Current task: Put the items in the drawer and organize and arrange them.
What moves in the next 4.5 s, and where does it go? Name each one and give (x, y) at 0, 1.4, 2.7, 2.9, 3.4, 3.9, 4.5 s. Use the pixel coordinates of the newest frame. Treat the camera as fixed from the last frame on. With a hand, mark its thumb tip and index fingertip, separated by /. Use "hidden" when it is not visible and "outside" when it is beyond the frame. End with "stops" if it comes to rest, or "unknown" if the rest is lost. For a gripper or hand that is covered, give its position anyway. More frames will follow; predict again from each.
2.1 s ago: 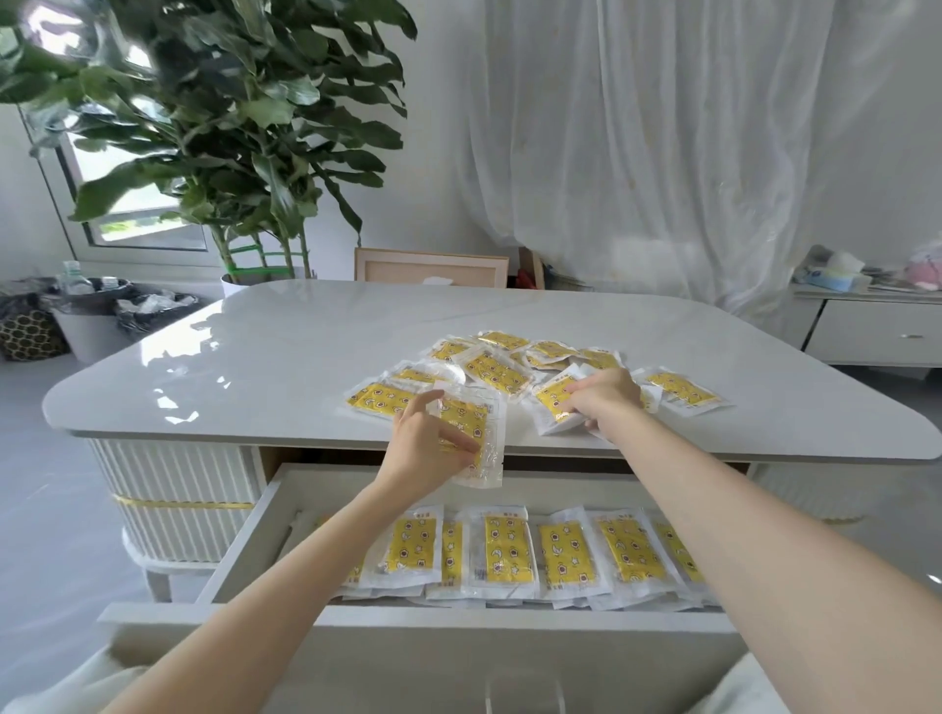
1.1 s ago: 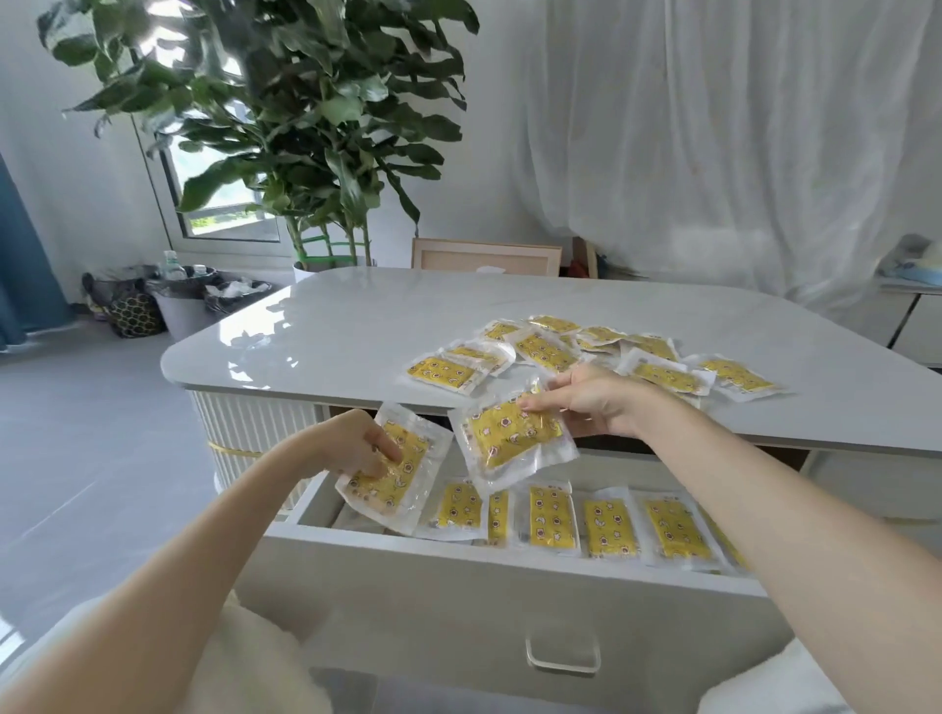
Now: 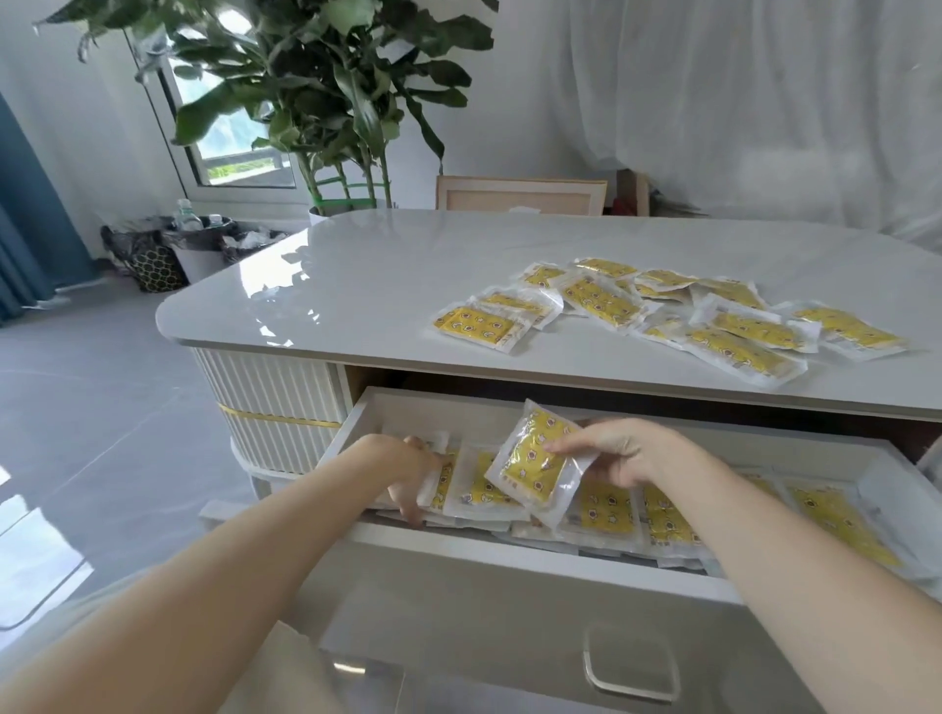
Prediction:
yellow packet in clear wrapper: (431, 478) (408, 488) (395, 472) stops
yellow packet in clear wrapper: (537, 461) (460, 473) stops
yellow packet in clear wrapper: (477, 324) (477, 324) (477, 324) (477, 324) (473, 327) (452, 345) (460, 345)
yellow packet in clear wrapper: (514, 303) (514, 303) (514, 303) (514, 303) (506, 308) (521, 334) (548, 351)
left hand: (422, 525)/(447, 450) (453, 472)/(419, 439) (512, 357)/(500, 318) (523, 369)/(502, 317) (498, 349)/(485, 324) (468, 341)/(463, 317) (480, 353)/(475, 317)
right hand: (542, 457)/(543, 452) (536, 457)/(525, 441) (590, 338)/(573, 331) (553, 330)/(544, 304) (537, 323)/(531, 310) (530, 327)/(551, 319) (520, 349)/(569, 319)

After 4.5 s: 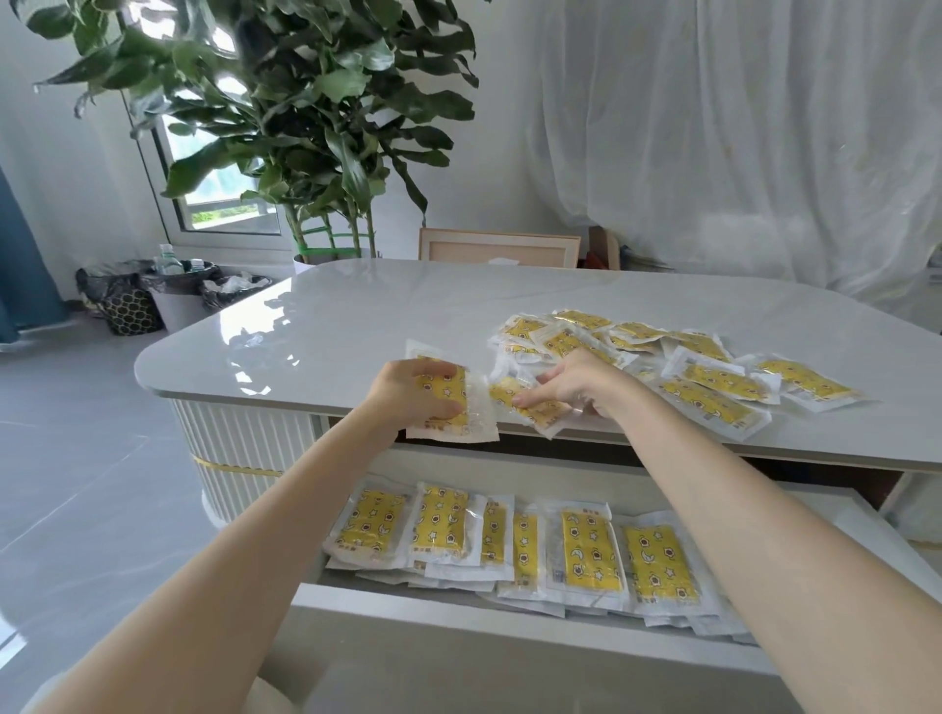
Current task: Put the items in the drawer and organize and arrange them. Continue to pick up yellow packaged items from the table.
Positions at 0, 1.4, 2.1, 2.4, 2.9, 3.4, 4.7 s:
yellow packet in clear wrapper: (446, 399) (508, 538) (511, 541) (514, 545) (505, 540) stops
yellow packet in clear wrapper: (530, 402) (666, 556) (657, 566) (659, 569) (657, 560) stops
yellow packet in clear wrapper: (571, 346) (571, 346) (571, 346) (571, 346) (571, 346) (577, 355) (552, 333)
yellow packet in clear wrapper: (706, 403) (706, 403) (706, 403) (706, 403) (699, 400) (692, 396) (689, 412)
left hand: (464, 405)/(459, 369) (498, 525)/(515, 497) (486, 598)/(531, 515) (527, 583)/(534, 509) (570, 418)/(554, 416) (589, 354)/(539, 333) (545, 332)/(535, 331)
right hand: (503, 400)/(549, 370) (670, 551)/(675, 548) (645, 611)/(611, 528) (648, 563)/(618, 527) (644, 426)/(625, 417) (674, 402)/(672, 382) (664, 427)/(690, 406)

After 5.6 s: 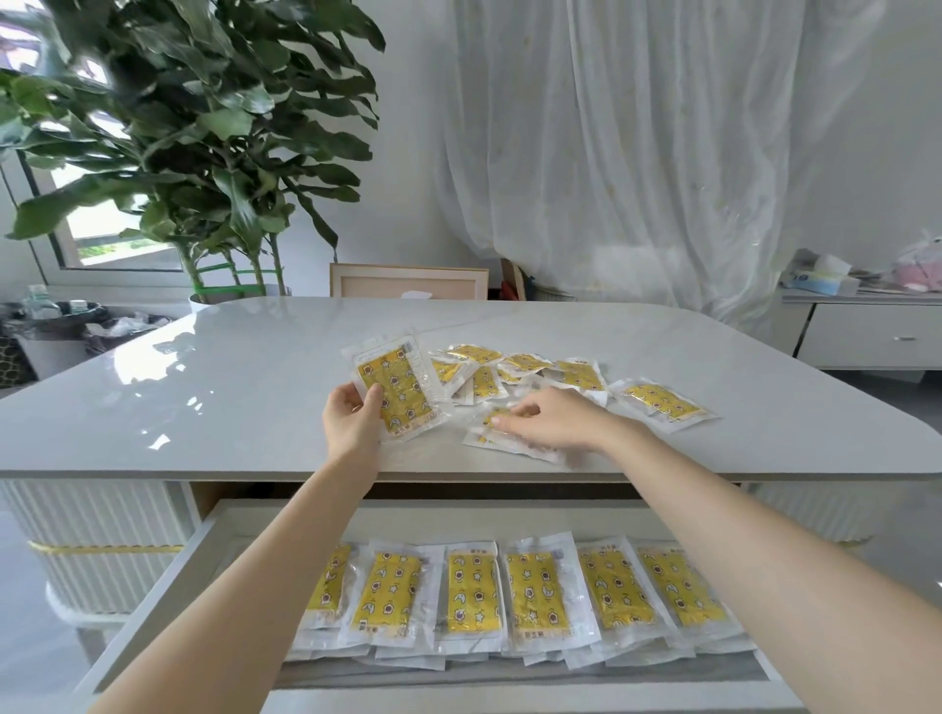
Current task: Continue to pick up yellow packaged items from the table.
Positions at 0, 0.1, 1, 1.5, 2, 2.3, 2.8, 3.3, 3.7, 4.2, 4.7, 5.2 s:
yellow packet in clear wrapper: (395, 389) (395, 390) (403, 406) (384, 468) (264, 572) (241, 584) (249, 599) (261, 587) (263, 596) (258, 589) stops
yellow packet in clear wrapper: (518, 428) (520, 430) (515, 424) (520, 438) (460, 548) (446, 565) (452, 561) (463, 546) (470, 543) (466, 530) (568, 552) (682, 565)
yellow packet in clear wrapper: (493, 439) (493, 439) (539, 460) (523, 496) (458, 611) (441, 615) (452, 614) (460, 596) (467, 591) (420, 547) (450, 563) (549, 572)
left hand: (373, 385)/(370, 384) (375, 386)/(371, 386) (382, 395)/(379, 397) (365, 447)/(370, 451) (260, 554)/(265, 542) (222, 556)/(223, 536) (229, 553)/(255, 510) (232, 664)/(301, 546) (262, 659)/(316, 536) (412, 547)/(406, 552) (434, 563)/(418, 555) (533, 565)/(518, 551)
right hand: (492, 419)/(524, 439) (504, 416)/(515, 424) (494, 458)/(530, 420) (490, 463)/(520, 444) (443, 584)/(464, 567) (427, 587)/(450, 574) (427, 580)/(453, 571) (444, 562)/(464, 553) (452, 552)/(472, 549) (446, 539)/(474, 523) (555, 554)/(575, 541) (690, 562)/(701, 531)

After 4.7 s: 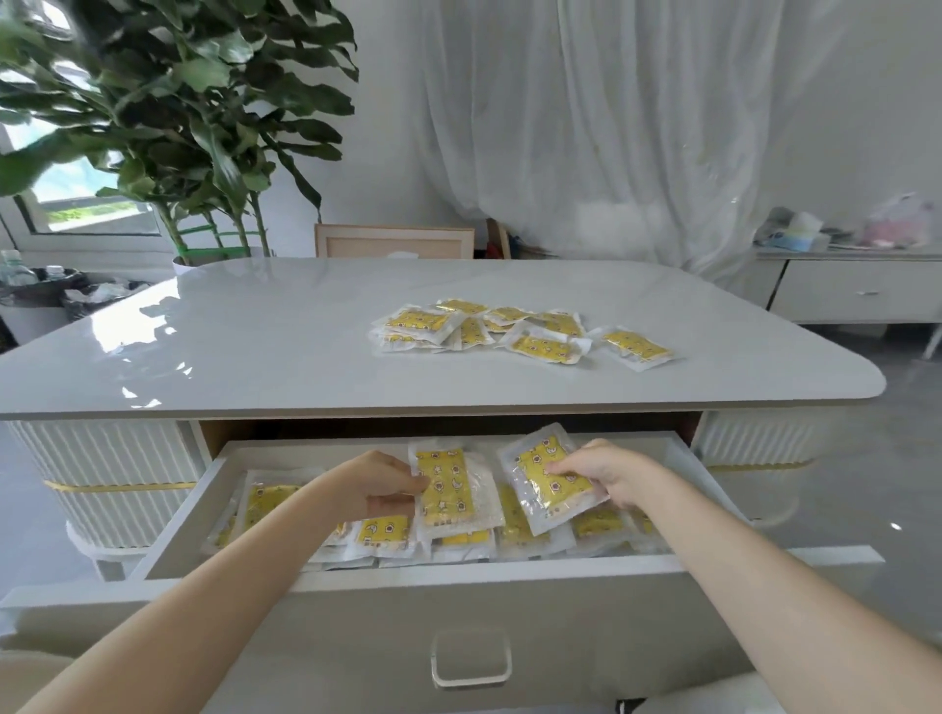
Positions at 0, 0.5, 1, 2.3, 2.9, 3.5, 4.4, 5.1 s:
yellow packet in clear wrapper: (552, 474) (652, 484) (654, 501) (679, 508) (685, 503) hidden hidden hidden
yellow packet in clear wrapper: (447, 487) (532, 496) (562, 498) (612, 506) stops
yellow packet in clear wrapper: (418, 321) (418, 321) (418, 321) (418, 321) (418, 321) (427, 319) (401, 365) (367, 384)
yellow packet in clear wrapper: (546, 347) (546, 347) (546, 347) (546, 347) (546, 347) (542, 340) (509, 379) (509, 379)
left hand: (433, 485)/(418, 482) (521, 487)/(508, 478) (555, 490)/(536, 479) (596, 480)/(610, 468) (492, 357)/(494, 329) (451, 327)/(429, 296) (403, 370)/(402, 351) (371, 376)/(353, 349)
right hand: (540, 476)/(558, 468) (659, 481)/(670, 457) (677, 495)/(652, 482) (667, 474)/(641, 454) (588, 353)/(577, 338) (497, 352)/(514, 343) (480, 340)/(466, 348) (413, 343)/(407, 325)

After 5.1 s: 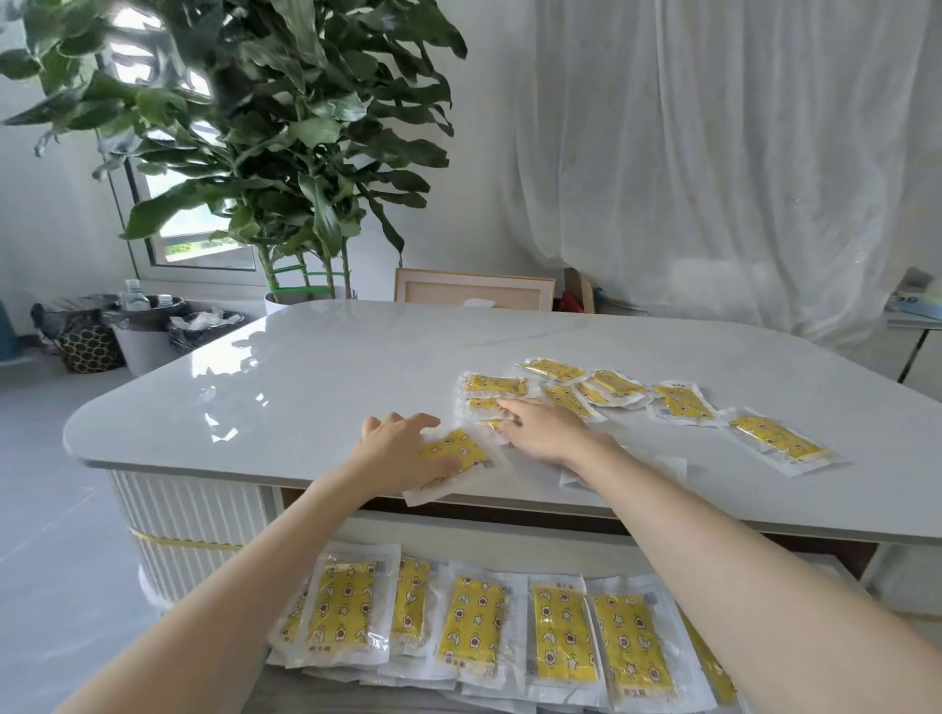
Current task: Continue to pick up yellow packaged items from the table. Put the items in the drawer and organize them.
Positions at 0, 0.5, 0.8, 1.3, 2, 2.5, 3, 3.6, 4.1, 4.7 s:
yellow packet in clear wrapper: (449, 456) (406, 451) (398, 446) (394, 432) (383, 408) (391, 503) (472, 621) (498, 608) (516, 641) (506, 630)
yellow packet in clear wrapper: (495, 386) (495, 386) (486, 412) (480, 406) (470, 383) (514, 496) (609, 643) (628, 628) (628, 657) (618, 644)
small bunch of yellow packets: (489, 406) (509, 439) stops
left hand: (459, 454)/(439, 416) (423, 454)/(380, 444) (411, 444)/(379, 441) (405, 422)/(383, 425) (392, 399)/(379, 405) (388, 504)/(389, 509) (462, 614)/(466, 606) (470, 620)/(472, 592) (511, 702)/(547, 598) (486, 703)/(527, 588)
right hand: (504, 415)/(495, 392) (511, 417)/(532, 436) (497, 386)/(537, 377) (474, 415)/(512, 384) (493, 364)/(492, 340) (497, 428)/(486, 423) (598, 556)/(577, 568) (643, 563)/(636, 560) (613, 610)/(601, 571) outside/(568, 585)

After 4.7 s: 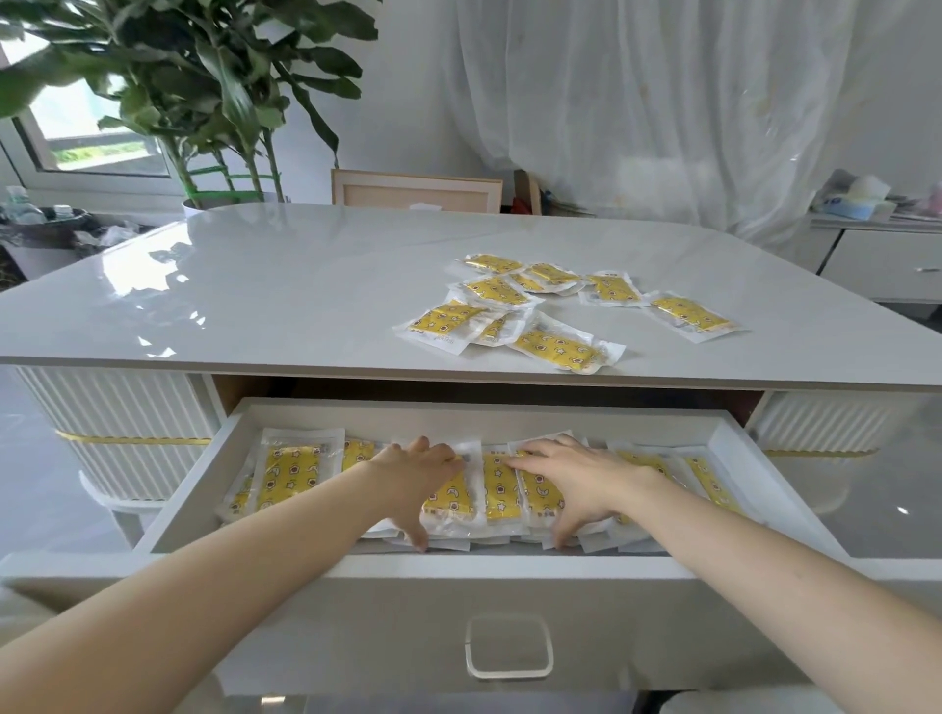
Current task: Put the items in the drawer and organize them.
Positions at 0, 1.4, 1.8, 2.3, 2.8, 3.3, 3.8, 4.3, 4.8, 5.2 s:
yellow packet in clear wrapper: (542, 489) (561, 495) stops
yellow packet in clear wrapper: (558, 349) (550, 340) (557, 344) (571, 344) (587, 371) (646, 463) (695, 462) (707, 484) (711, 502) hidden
small bunch of yellow packets: (449, 319) (463, 316) (476, 318) (484, 304) (501, 315) (525, 403) (517, 457) (512, 462) (505, 452) (509, 445)
left hand: (428, 545)/(466, 456) (486, 305)/(431, 292) (508, 328)/(439, 318) (520, 327)/(466, 318) (525, 327)/(504, 323) (536, 415)/(527, 405) (515, 468)/(519, 459) (513, 468)/(512, 454) (512, 458)/(500, 453) (510, 446)/(504, 449)
right hand: (549, 542)/(502, 450) (543, 341)/(556, 316) (533, 354)/(576, 327) (536, 345)/(580, 344) (579, 361)/(586, 365) (629, 452)/(631, 446) (695, 458)/(713, 443) (710, 465)/(692, 429) (604, 439)/(597, 448) (560, 461)/(565, 458)

